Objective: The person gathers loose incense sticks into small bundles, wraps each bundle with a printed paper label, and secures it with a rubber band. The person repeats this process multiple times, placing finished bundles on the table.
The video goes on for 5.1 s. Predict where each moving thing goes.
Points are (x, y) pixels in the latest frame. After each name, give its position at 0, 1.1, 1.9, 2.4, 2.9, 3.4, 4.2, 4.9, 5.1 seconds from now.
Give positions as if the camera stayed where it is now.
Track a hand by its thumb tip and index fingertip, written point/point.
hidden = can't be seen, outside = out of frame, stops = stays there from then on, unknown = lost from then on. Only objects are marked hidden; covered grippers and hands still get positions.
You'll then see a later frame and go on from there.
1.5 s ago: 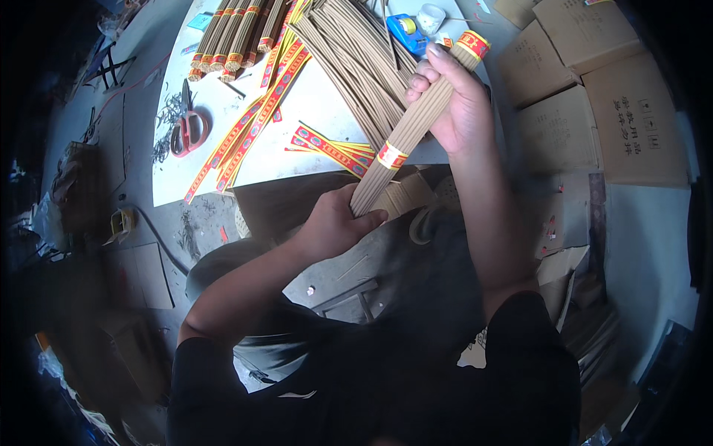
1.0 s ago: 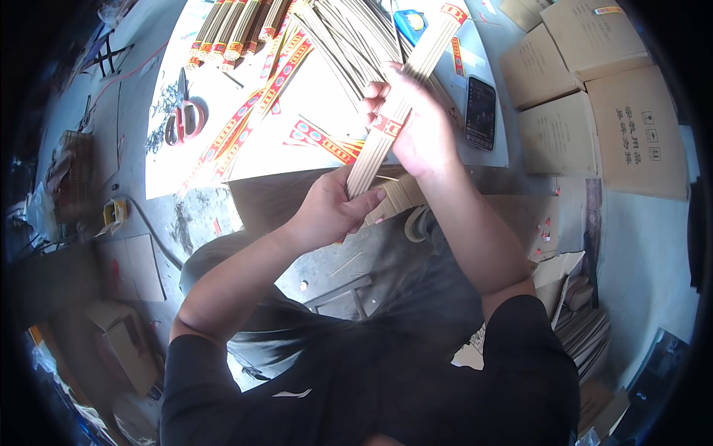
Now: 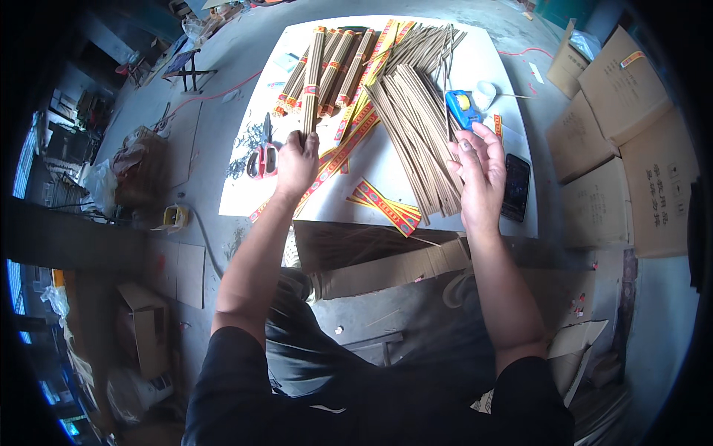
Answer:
stack of short red and yellow paper labels: (384, 206) (384, 206) (399, 217) (381, 210) (339, 191) stops
bunch of loose incense sticks: hidden hidden (441, 143) (446, 144) (433, 141) (422, 162) (419, 171) stops
left hand: (318, 133)/(312, 144) (354, 203)/(350, 191) (389, 216)/(395, 203) (370, 212)/(383, 198) (400, 166)/(404, 168) (414, 176)/(416, 183) (416, 182)/(417, 191) (410, 180)/(416, 184) (414, 181)/(421, 185)
right hand: (464, 146)/(471, 127) (507, 147)/(506, 140) (458, 169)/(469, 168) (459, 167)/(471, 159) (443, 170)/(440, 174) (418, 186)/(414, 191) (415, 201)/(412, 205) stops

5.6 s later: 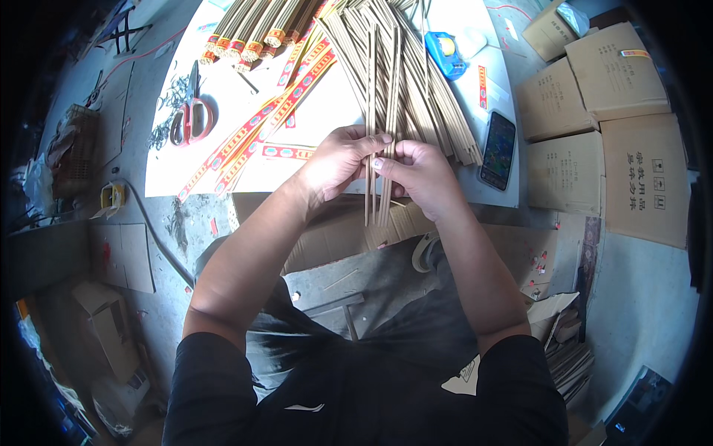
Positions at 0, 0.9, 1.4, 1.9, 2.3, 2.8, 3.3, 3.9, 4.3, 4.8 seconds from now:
bunch of loose incense sticks: (382, 123) (371, 119) (352, 108) (352, 108) (351, 115) (354, 114) (355, 115) (354, 115) (350, 113) (338, 114)
left hand: (386, 136)/(390, 142) (376, 128)/(383, 136) (365, 121)/(370, 124) (378, 120)/(375, 131) (381, 130)/(379, 138) (379, 132)/(383, 138) (379, 127)/(383, 134) (372, 130)/(382, 136) (368, 128)/(377, 129) (357, 124)/(352, 134)
right hand: (377, 162)/(376, 162) (386, 149)/(383, 160) (428, 132)/(437, 128) (417, 128)/(417, 134) (381, 147)/(381, 154) (384, 149)/(383, 156) (380, 148)/(380, 154) (385, 138)/(381, 151) (387, 132)/(388, 143) (432, 120)/(444, 114)

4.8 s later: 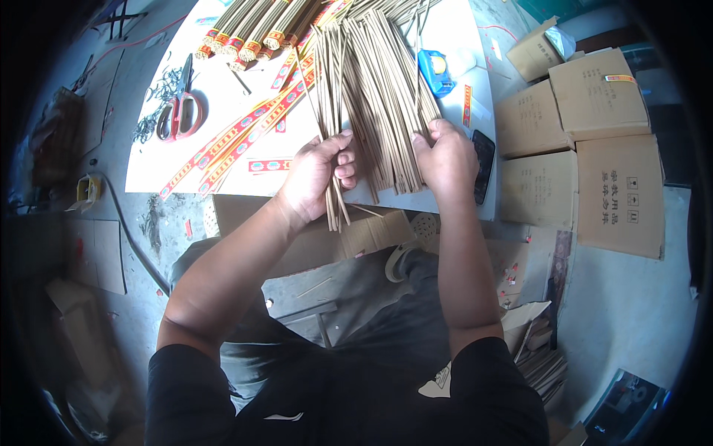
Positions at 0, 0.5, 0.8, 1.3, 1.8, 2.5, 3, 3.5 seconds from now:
bunch of loose incense sticks: (331, 123) (323, 112) (324, 113) (326, 113) (337, 118) (348, 129) (355, 130) (359, 129)
left hand: (348, 134)/(343, 143) (343, 125)/(337, 136) (345, 125)/(341, 136) (347, 127)/(344, 137) (363, 134)/(357, 141) (375, 158)/(372, 160) (374, 161)/(379, 160) (376, 163)/(382, 158)
right hand: (418, 135)/(430, 130) (427, 139)/(431, 133) (427, 140)/(430, 131) (417, 140)/(425, 133) (407, 140)/(414, 139) (379, 147)/(377, 152) stops

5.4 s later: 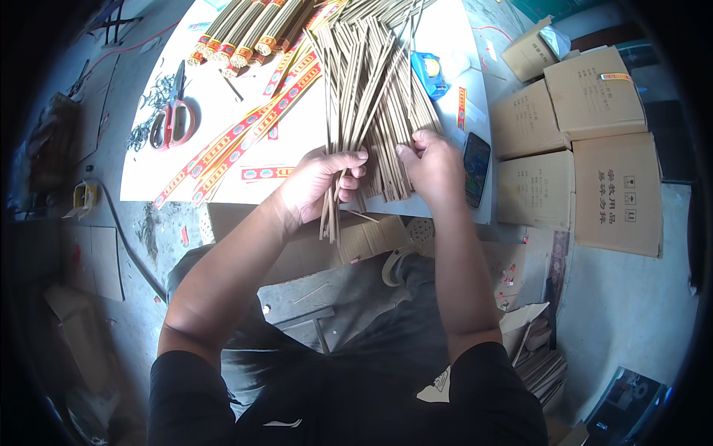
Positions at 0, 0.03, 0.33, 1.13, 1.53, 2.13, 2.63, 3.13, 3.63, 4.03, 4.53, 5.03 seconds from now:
bunch of loose incense sticks: (344, 128) (345, 128) (335, 123) (324, 121) (331, 122) (333, 125) (343, 131) (345, 131) (348, 132) stops
left hand: (362, 158)/(362, 159) (364, 156)/(361, 158) (360, 148)/(350, 150) (351, 142)/(344, 146) (357, 143)/(356, 140) (358, 141)/(351, 146) (372, 159)/(370, 159) (366, 164)/(369, 164) (367, 166)/(372, 165) (368, 171)/(376, 165) stops
right hand: (410, 143)/(415, 140) (408, 145)/(414, 142) (406, 147)/(416, 146) (404, 144)/(419, 130) (411, 145)/(422, 135) (407, 146)/(413, 149) (379, 150)/(372, 154) (375, 149)/(371, 157) (373, 149)/(372, 157) (369, 153)/(368, 160) (366, 153)/(368, 162) (363, 151)/(369, 163)

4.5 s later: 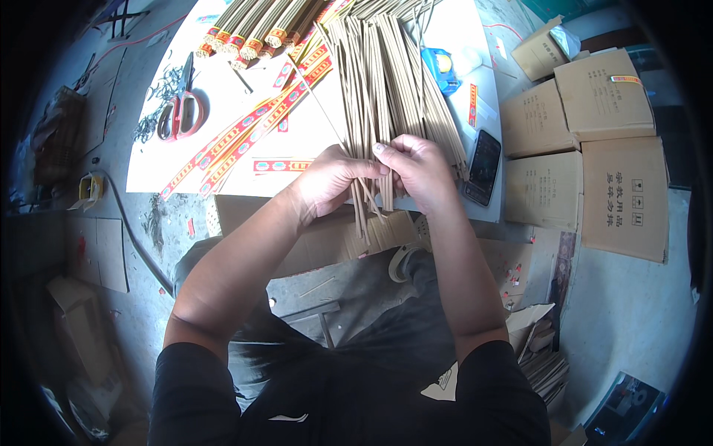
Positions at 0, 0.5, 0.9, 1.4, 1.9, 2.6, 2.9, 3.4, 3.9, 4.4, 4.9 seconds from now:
bunch of loose incense sticks: (362, 128) (363, 127) (362, 126) (353, 123) (351, 124) (354, 126) (355, 126) (355, 125) (361, 127) (359, 127) (339, 119)
left hand: (382, 168)/(389, 162) (380, 169)/(390, 163) (377, 167)/(387, 164) (371, 151)/(370, 152) (375, 142)/(366, 157) (383, 156)/(378, 150) (385, 160)/(380, 153) (376, 160)/(379, 156) (386, 161)/(388, 153) (384, 166)/(384, 157) (374, 153)/(368, 143)
right hand: (378, 147)/(378, 157) (374, 145)/(380, 157) (374, 146)/(381, 157) (405, 147)/(416, 136) (412, 148)/(415, 143) (388, 146)/(383, 150) (387, 147)/(380, 149) (383, 145)/(380, 151) (383, 145)/(377, 148) (381, 148)/(376, 152) (406, 138)/(399, 145)

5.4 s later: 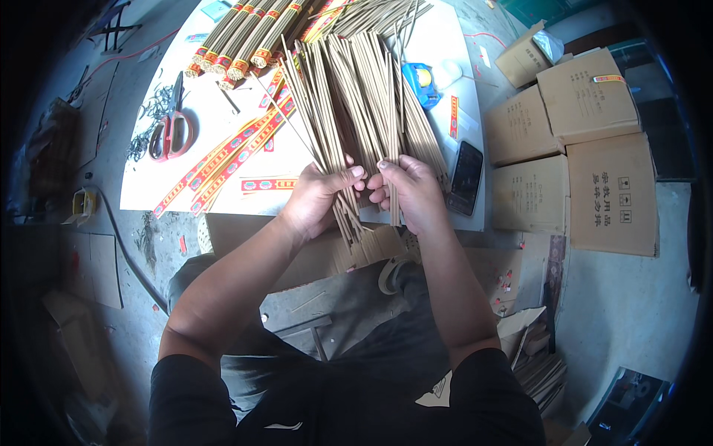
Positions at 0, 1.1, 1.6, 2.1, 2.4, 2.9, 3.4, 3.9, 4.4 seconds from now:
bunch of loose incense sticks: (326, 140) (328, 142) (325, 142) (327, 142) (328, 142) (305, 135) (236, 95) (256, 100) (308, 110)
few incense sticks: hidden hidden hidden hidden (386, 117) (408, 117) (279, 263) hidden hidden
left hand: (360, 171)/(353, 161) (361, 170)/(354, 161) (358, 170)/(352, 161) (358, 170)/(353, 160) (356, 171)/(352, 162) (331, 150)/(335, 154) (254, 111)/(265, 114) (277, 113)/(280, 126) (326, 136)/(321, 148)
right hand: (383, 163)/(378, 168) (393, 152)/(395, 147) (390, 153)/(396, 136) (390, 155)/(396, 144) (391, 157)/(397, 146) (425, 155)/(423, 156) (338, 265)/(335, 260) (404, 189)/(410, 177) (419, 155)/(422, 154)

